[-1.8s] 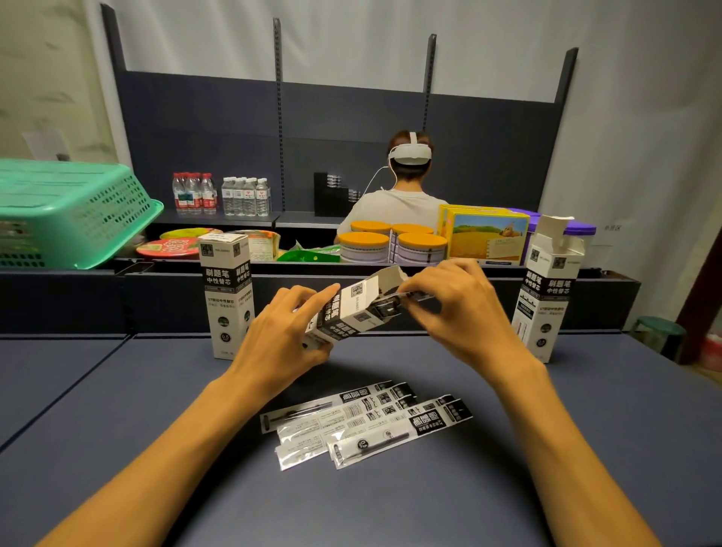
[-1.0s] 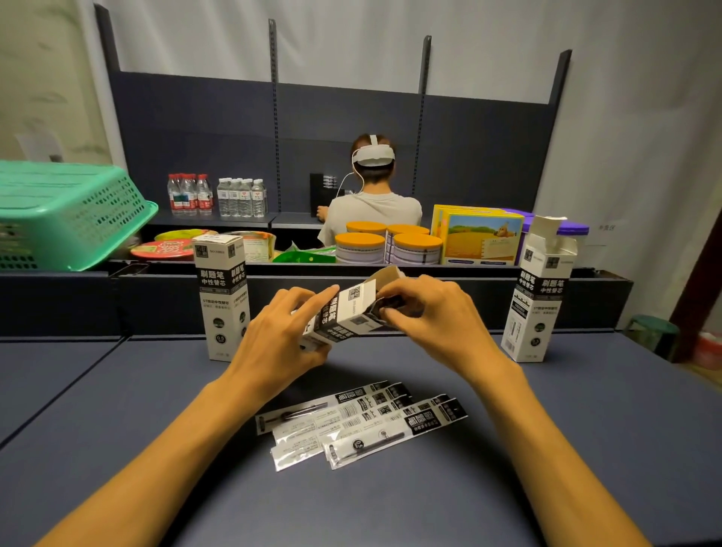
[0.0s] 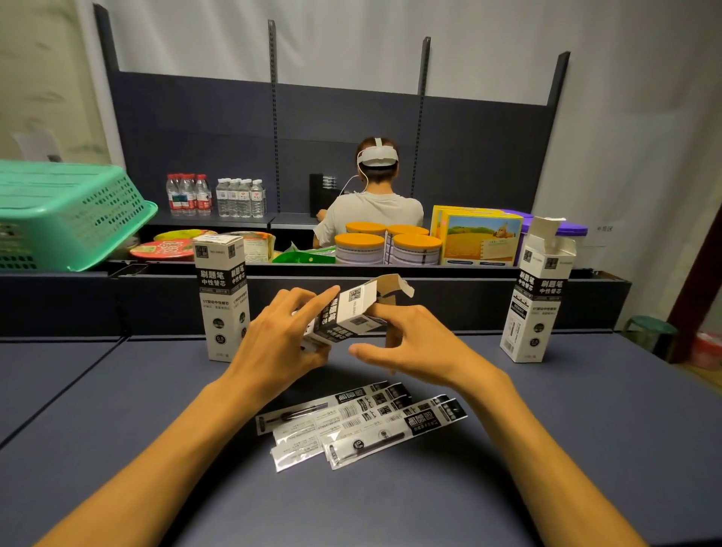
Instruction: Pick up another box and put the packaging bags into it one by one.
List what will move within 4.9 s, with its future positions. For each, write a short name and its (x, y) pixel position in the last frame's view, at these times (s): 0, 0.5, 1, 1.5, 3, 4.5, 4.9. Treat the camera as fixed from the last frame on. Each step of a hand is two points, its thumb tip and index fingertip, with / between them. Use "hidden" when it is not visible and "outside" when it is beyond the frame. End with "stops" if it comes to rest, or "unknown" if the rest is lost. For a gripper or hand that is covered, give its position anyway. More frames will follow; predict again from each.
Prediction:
white and black pen refill box: (345, 312) (343, 310) (342, 314) (338, 309) (330, 304) (333, 307) (338, 310)
small bunch of pen refill bags: (328, 409) (328, 409) (328, 409) (328, 409) (336, 399) (429, 298) (405, 306)
left hand: (323, 354)/(332, 286) (321, 349)/(326, 282) (322, 352)/(329, 283) (320, 348)/(326, 280) (314, 344)/(314, 278) (315, 346)/(318, 280) (320, 351)/(326, 284)
right hand: (350, 344)/(344, 305) (376, 318)/(373, 305) (363, 333)/(356, 302) (370, 320)/(363, 292) (358, 394)/(349, 385) (447, 302)/(439, 289) (421, 309)/(415, 293)

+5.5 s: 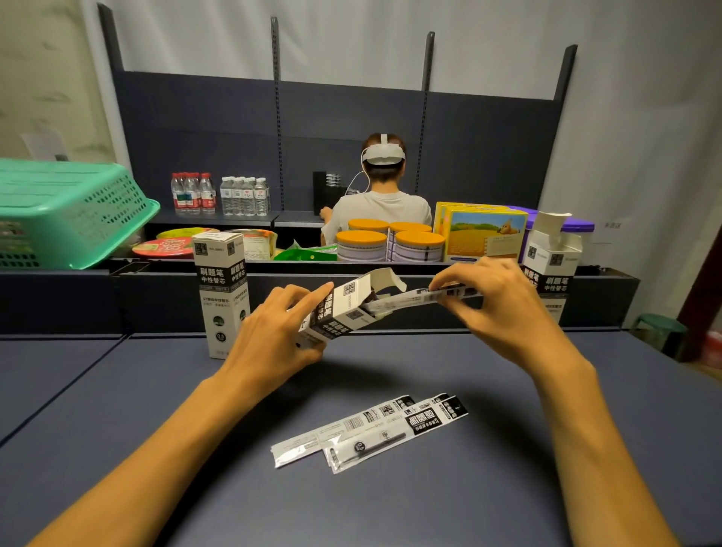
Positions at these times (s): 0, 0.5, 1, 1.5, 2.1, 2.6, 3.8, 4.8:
small bunch of pen refill bags: (426, 297) (387, 304) (389, 305) (385, 307) (378, 312) (383, 308) hidden hidden
right hand: (439, 301)/(431, 289) (401, 313)/(394, 299) (397, 310)/(392, 294) (389, 310)/(382, 292) (381, 314)/(367, 303) (380, 320)/(365, 290) (362, 326)/(350, 314) (361, 326)/(353, 290)

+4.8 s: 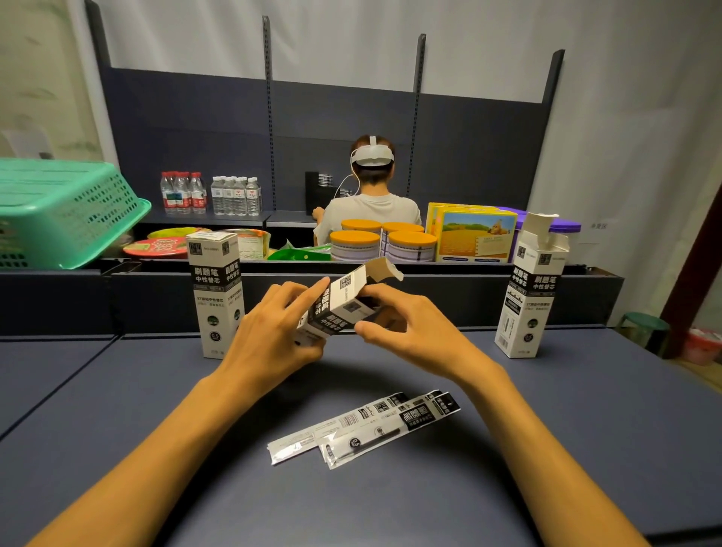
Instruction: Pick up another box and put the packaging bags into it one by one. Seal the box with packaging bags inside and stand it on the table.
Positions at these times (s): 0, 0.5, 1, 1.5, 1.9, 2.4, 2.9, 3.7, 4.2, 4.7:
white and black pen refill box: (334, 307) (323, 293) (311, 298) (345, 297) (354, 296) stops
left hand: (317, 346)/(325, 278) (313, 334)/(306, 266) (330, 312)/(310, 256) (366, 304)/(342, 264) (369, 310)/(341, 261) (337, 224)/(345, 228) (344, 228)/(339, 216) (347, 229)/(350, 225) (346, 226)/(350, 225) (349, 232)/(355, 232)
right hand: (356, 324)/(348, 289) (383, 306)/(384, 277) (385, 318)/(401, 277) (391, 308)/(404, 273) (399, 295)/(410, 262) (379, 226)/(367, 235) (369, 230)/(364, 226) (366, 229)/(364, 229) (365, 230)/(360, 224) (374, 231)/(363, 238)

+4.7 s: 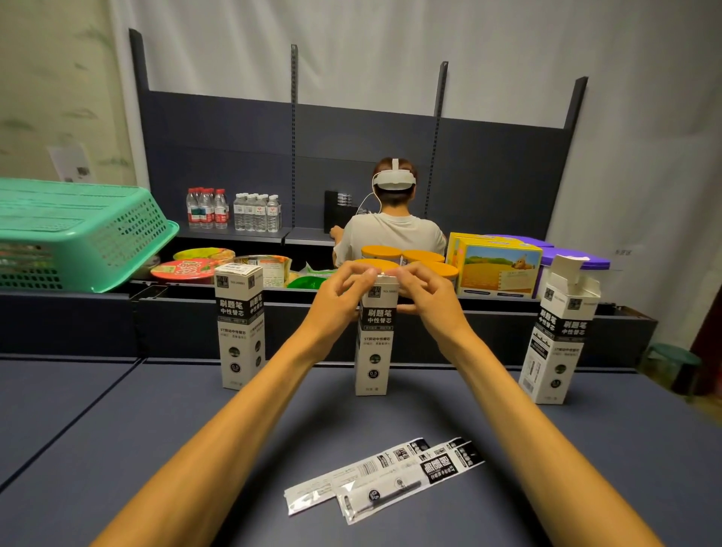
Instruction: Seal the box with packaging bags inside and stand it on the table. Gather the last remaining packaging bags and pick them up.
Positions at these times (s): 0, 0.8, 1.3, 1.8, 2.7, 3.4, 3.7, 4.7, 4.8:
left hand: (374, 271)/(380, 270) (377, 266)/(379, 262) (373, 273)/(362, 264) (342, 380)/(333, 349) outside outside outside outside outside
right hand: (399, 270)/(387, 276) (399, 272)/(403, 267) (404, 271)/(414, 271) (413, 382)/(430, 349) outside/(41, 398) outside outside outside outside

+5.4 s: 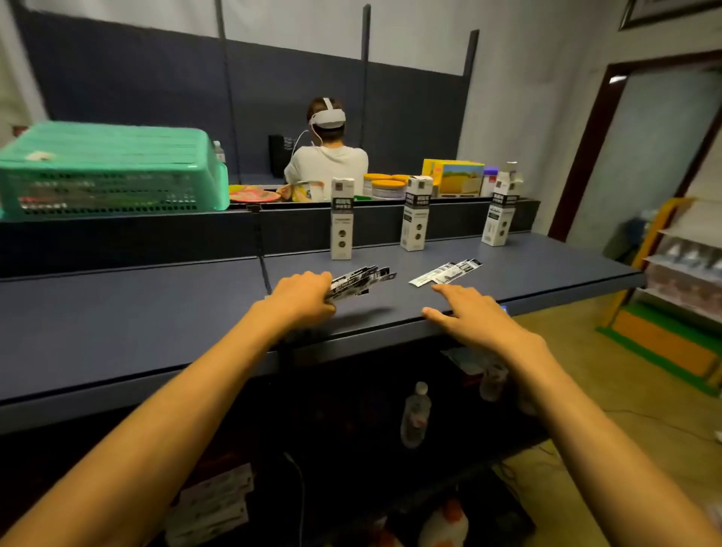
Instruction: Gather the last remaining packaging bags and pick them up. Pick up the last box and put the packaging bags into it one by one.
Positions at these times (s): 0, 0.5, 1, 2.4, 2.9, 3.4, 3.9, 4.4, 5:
white and black pen refill box: (501, 209) (501, 209) (501, 209) (491, 207) (464, 194) (464, 204) stops
large bunch of pen refill bags: (341, 288) (433, 255) (463, 258) (474, 260) stops
left hand: (330, 301)/(325, 291) (431, 268)/(422, 261) (469, 261)/(457, 255) (512, 210)/(492, 193) (473, 214)/(469, 180) (472, 222)/(469, 187) stops
right hand: (421, 307)/(431, 281) (493, 267)/(497, 250) (501, 234)/(503, 223) (525, 219)/(521, 205) (497, 235)/(486, 227) (492, 249)/(487, 242) (492, 252)/(488, 246) (490, 249)/(482, 244) (495, 242)/(492, 239)

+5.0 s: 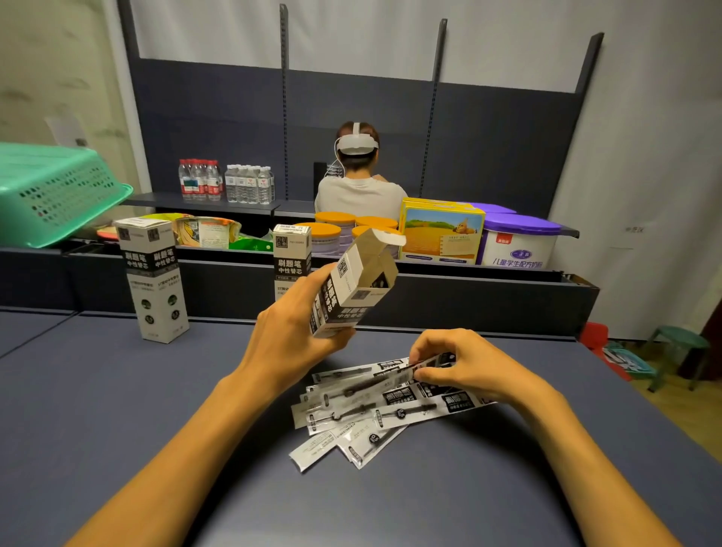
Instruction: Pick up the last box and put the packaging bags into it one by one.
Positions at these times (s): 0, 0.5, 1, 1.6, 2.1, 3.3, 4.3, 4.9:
white and black pen refill box: (351, 286) (349, 283) (352, 293) (359, 299) (355, 298) (350, 295) (347, 295) (342, 292)
pen refill packaging bag: (386, 378) (418, 326) (432, 278) (400, 299) hidden hidden hidden hidden
pair of pen refill bags: hidden hidden hidden hidden hidden (382, 373) (433, 274) (436, 285)
left hand: (353, 329)/(338, 260) (346, 328)/(332, 255) (337, 331)/(334, 262) (343, 337)/(343, 267) (339, 334)/(338, 267) (341, 334)/(334, 265) (337, 334)/(335, 266) (335, 331)/(329, 263)
right hand: (414, 371)/(407, 364) (446, 331)/(436, 318) (465, 278)/(461, 262) (408, 303)/(399, 283) (424, 295)/(417, 287) (408, 351)/(398, 349) (480, 273)/(476, 261) (473, 288)/(469, 270)

